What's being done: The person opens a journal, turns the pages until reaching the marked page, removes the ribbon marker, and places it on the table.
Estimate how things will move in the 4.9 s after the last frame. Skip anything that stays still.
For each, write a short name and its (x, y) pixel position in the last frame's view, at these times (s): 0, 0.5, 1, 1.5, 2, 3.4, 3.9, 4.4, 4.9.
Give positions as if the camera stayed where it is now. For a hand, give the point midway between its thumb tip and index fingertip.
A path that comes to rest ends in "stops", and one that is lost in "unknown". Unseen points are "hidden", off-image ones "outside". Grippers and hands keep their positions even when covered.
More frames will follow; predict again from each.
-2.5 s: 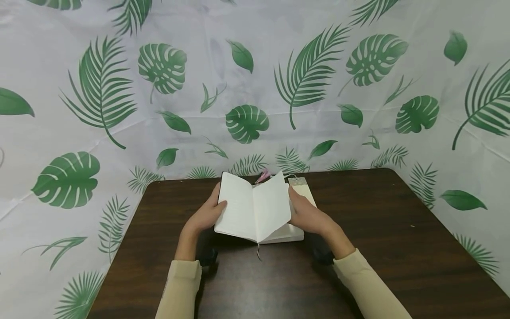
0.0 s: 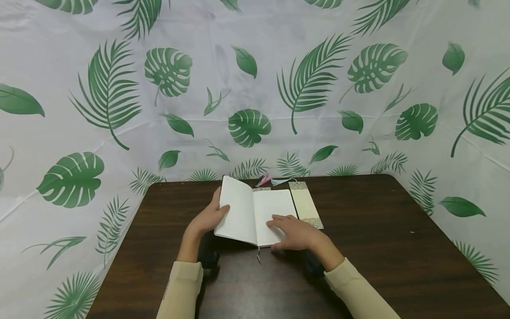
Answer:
right hand: (272, 235) (273, 235) (273, 235) (280, 238) (284, 238) (269, 208) (255, 227) (250, 234) (251, 235)

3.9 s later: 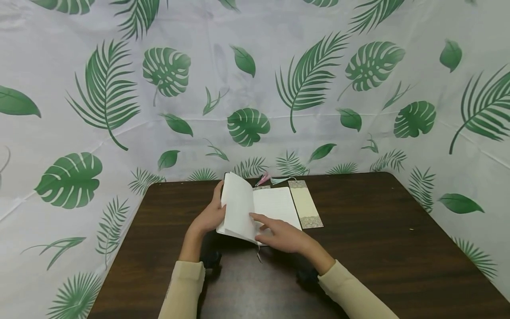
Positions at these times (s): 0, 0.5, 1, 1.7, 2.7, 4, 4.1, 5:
right hand: (255, 226) (250, 233) (251, 234) (267, 231) (275, 232) (268, 211) (264, 214) (254, 228)

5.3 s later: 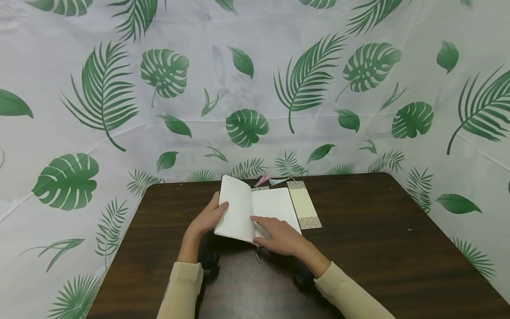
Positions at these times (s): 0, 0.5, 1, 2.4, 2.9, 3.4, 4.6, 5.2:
right hand: (255, 228) (266, 232) (269, 232) (282, 212) (273, 203) (253, 227) (260, 235) (272, 235)

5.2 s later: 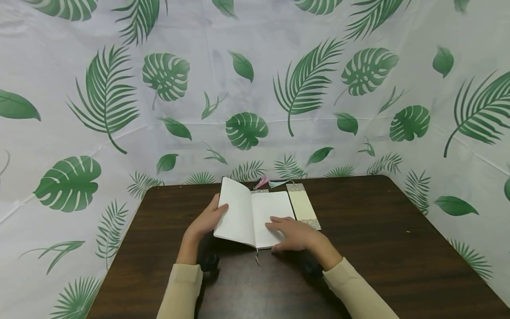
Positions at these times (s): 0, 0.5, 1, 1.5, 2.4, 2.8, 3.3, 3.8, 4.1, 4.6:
right hand: (272, 237) (274, 236) (278, 234) (285, 222) (270, 207) (259, 219) (250, 231) (250, 232) (268, 209) (276, 202)

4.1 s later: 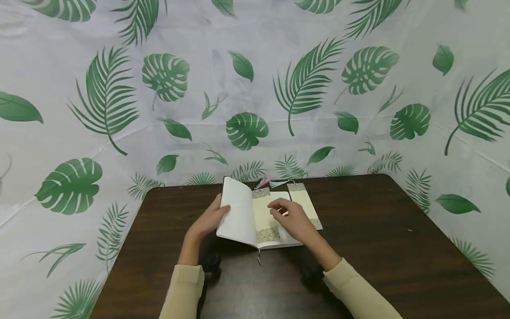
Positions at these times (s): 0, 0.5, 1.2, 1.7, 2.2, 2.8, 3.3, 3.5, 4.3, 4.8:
cream bookmark with pink tassel: (265, 215) (264, 216) (263, 214) (272, 208) (287, 204) (307, 199) (318, 200) stops
right hand: (270, 209) (277, 202) (273, 206) (283, 200) (299, 196) (317, 192) (329, 192) (331, 193) (334, 195) (329, 192)

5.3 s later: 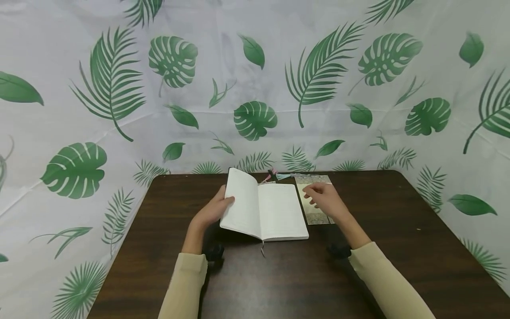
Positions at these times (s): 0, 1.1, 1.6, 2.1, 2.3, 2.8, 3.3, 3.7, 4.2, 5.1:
right hand: (306, 189) (261, 220) (272, 224) (278, 225) (278, 225) (284, 224) (290, 212) (294, 190) (262, 211) (259, 223)

